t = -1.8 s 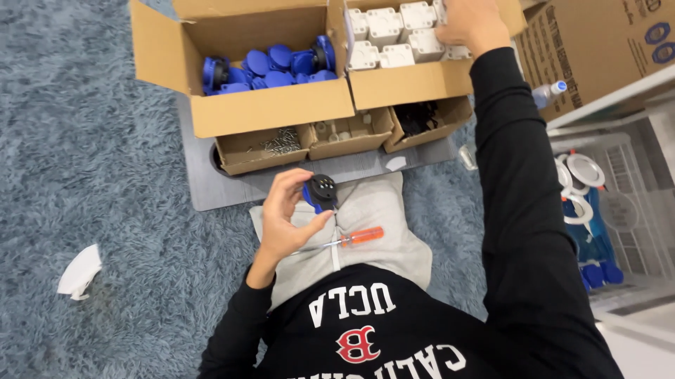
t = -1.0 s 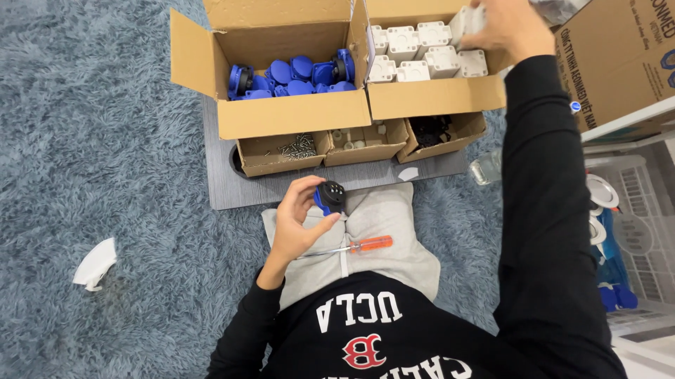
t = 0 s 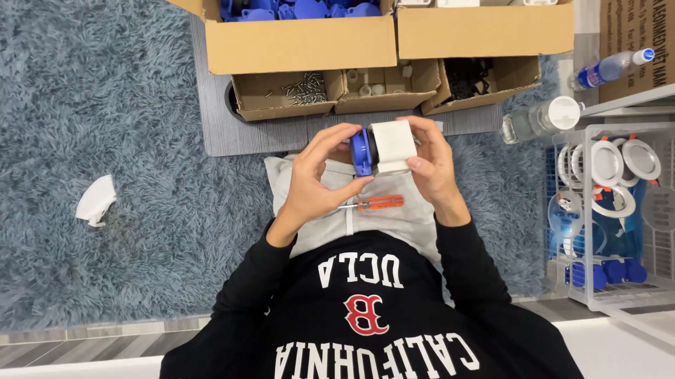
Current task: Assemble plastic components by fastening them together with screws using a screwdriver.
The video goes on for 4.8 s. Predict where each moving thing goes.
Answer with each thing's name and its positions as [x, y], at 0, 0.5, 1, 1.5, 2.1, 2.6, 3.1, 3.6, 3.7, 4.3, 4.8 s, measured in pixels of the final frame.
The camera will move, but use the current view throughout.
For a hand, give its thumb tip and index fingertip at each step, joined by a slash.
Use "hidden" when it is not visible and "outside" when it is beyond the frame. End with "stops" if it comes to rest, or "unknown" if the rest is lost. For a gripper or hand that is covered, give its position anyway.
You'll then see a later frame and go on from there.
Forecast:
blue and black socket cover: [363, 152] [362, 157] [363, 163] [337, 193] [329, 151] [330, 143] [331, 140] [332, 143] [334, 145] [336, 148] [341, 159]
white square socket housing: [392, 145] [391, 152] [388, 156] [350, 172] [331, 132] [332, 126] [334, 126] [337, 128] [337, 130] [339, 132] [342, 140]
small white plastic plug: hidden hidden hidden hidden hidden hidden [410, 73] [380, 140] [374, 143] [362, 143] [365, 145]
left hand: [374, 179]/[355, 128] [375, 188]/[361, 137] [375, 195]/[360, 146] [360, 221]/[354, 151] [355, 160]/[324, 125] [356, 155]/[329, 122] [355, 158]/[330, 121] [359, 160]/[333, 121] [360, 161]/[334, 122] [361, 165]/[336, 124] [365, 174]/[335, 129]
right hand: [411, 159]/[408, 116] [403, 168]/[404, 134] [393, 174]/[399, 140] [367, 179]/[365, 144] [364, 84]/[389, 100] [350, 71]/[368, 77] [394, 111]/[405, 76] [377, 148]/[381, 129] [372, 150]/[377, 133] [364, 148]/[365, 137] [365, 148]/[364, 140]

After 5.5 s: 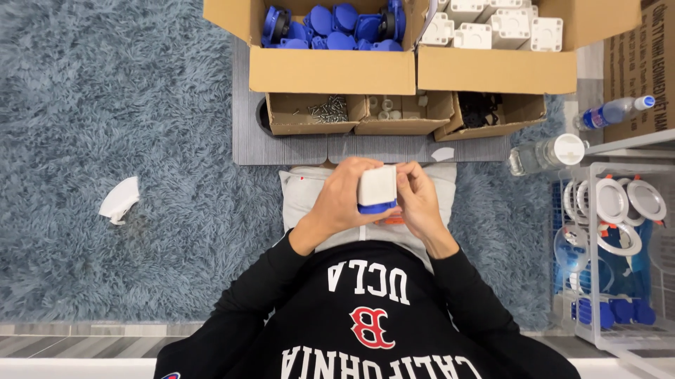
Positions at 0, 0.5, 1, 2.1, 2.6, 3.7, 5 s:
blue and black socket cover: [377, 206] [356, 177] [359, 159] [368, 154] stops
white square socket housing: [378, 186] [359, 162] [357, 161] [366, 157] [365, 156] [366, 162] [366, 162]
orange-handled screwdriver: [387, 221] [376, 218] [380, 219] [357, 115] [358, 113] [439, 139] [453, 156]
small metal screw: hidden hidden hidden hidden hidden [337, 112] [356, 149]
left hand: [398, 208]/[375, 171] [380, 196]/[355, 154] [371, 174]/[356, 140] [381, 174]/[356, 139] [380, 171]/[355, 132] [337, 115]/[336, 108] [358, 149]/[358, 146]
right hand: [400, 173]/[394, 178] [385, 229]/[384, 219] [401, 229]/[400, 215] [377, 128]/[394, 118] [378, 123]/[392, 112] [470, 136]/[495, 122] [493, 143]/[552, 108]

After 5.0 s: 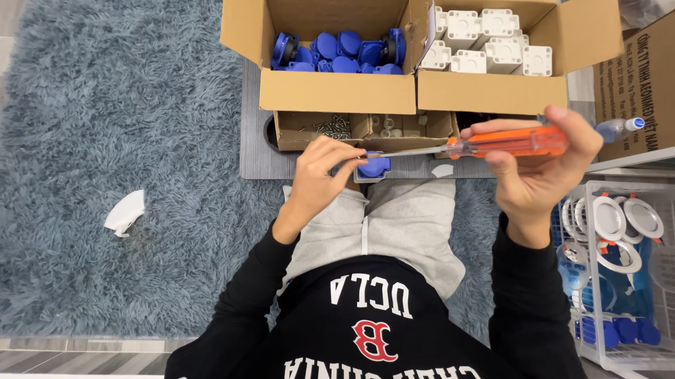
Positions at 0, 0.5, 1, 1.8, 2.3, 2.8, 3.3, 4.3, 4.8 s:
blue and black socket cover: [373, 165] [373, 169] [373, 170] [372, 168] [372, 170] [375, 177] [373, 179] [369, 171] [364, 171]
white square socket housing: [370, 173] [372, 178] [370, 180] [367, 178] [368, 180] [371, 186] [369, 187] [366, 180] [361, 179]
orange-handled screwdriver: [460, 147] [449, 137] [418, 125] [409, 116] [407, 121] [412, 139] [410, 136] [403, 137] [398, 133]
small metal screw: [363, 157] [391, 162] [380, 158] [379, 157] [378, 160] [383, 167] [384, 169] [379, 161] [372, 161]
left hand: [364, 159]/[364, 155] [386, 187]/[375, 158] [381, 181]/[374, 164] [379, 178]/[373, 163] [381, 180]/[374, 166] [383, 187]/[375, 173] [379, 188]/[372, 175] [376, 183]/[369, 169] [372, 180]/[364, 167]
right hand: [493, 149]/[546, 116] [449, 131]/[501, 83] [419, 128]/[439, 79] [377, 123]/[411, 71] [404, 129]/[401, 74] [407, 140]/[415, 95] [387, 137]/[434, 119] [393, 149]/[392, 96] [383, 135]/[410, 107]

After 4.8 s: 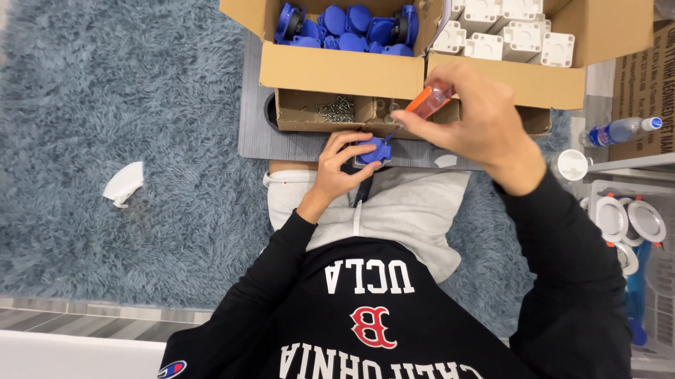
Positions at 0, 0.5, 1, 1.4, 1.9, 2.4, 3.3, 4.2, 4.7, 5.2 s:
orange-handled screwdriver: [413, 113] [417, 118] [424, 119] [423, 120] [427, 128] [422, 126] [393, 109] [436, 131] [491, 170] [494, 172]
small metal screw: hidden hidden hidden hidden hidden hidden hidden [364, 105] [370, 147] [377, 156]
left hand: [381, 162]/[374, 147] [385, 161]/[379, 147] [386, 165]/[380, 151] [387, 165]/[381, 152] [388, 166]/[382, 152] [387, 166]/[381, 152] [389, 166]/[383, 150] [358, 147]/[353, 132] [367, 154]/[375, 141] [371, 159]/[381, 150]
right hand: [398, 114]/[429, 85] [436, 119]/[419, 68] [404, 118]/[426, 70] [413, 121]/[424, 78] [445, 129]/[429, 79] [406, 132]/[427, 79] [388, 122]/[398, 100] [447, 144]/[465, 123] [532, 187]/[596, 165] [536, 186]/[596, 160]

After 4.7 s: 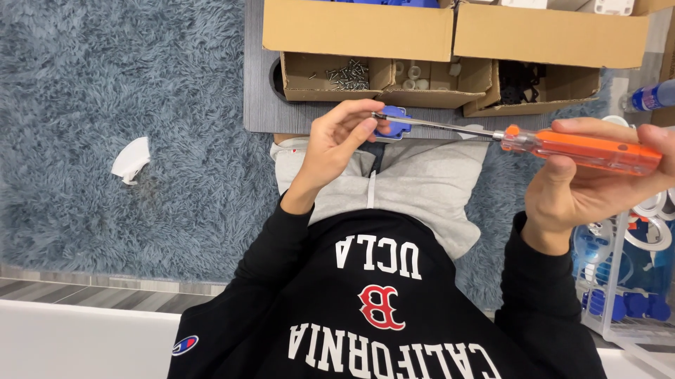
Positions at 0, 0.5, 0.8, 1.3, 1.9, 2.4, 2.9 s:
orange-handled screwdriver: [515, 139] [517, 140] [518, 142] [477, 114] [444, 115] stops
small metal screw: [377, 115] [384, 124] [391, 134] [403, 136] stops
left hand: [374, 123]/[382, 107] [378, 128]/[388, 117] [385, 136]/[395, 129] [404, 148]/[406, 119] [399, 142]/[400, 117] stops
right hand: [562, 158]/[646, 131] [566, 156]/[645, 125] [551, 147]/[648, 113] [485, 114]/[559, 66] [447, 120]/[488, 62] [427, 125]/[460, 63] [426, 119]/[466, 73]

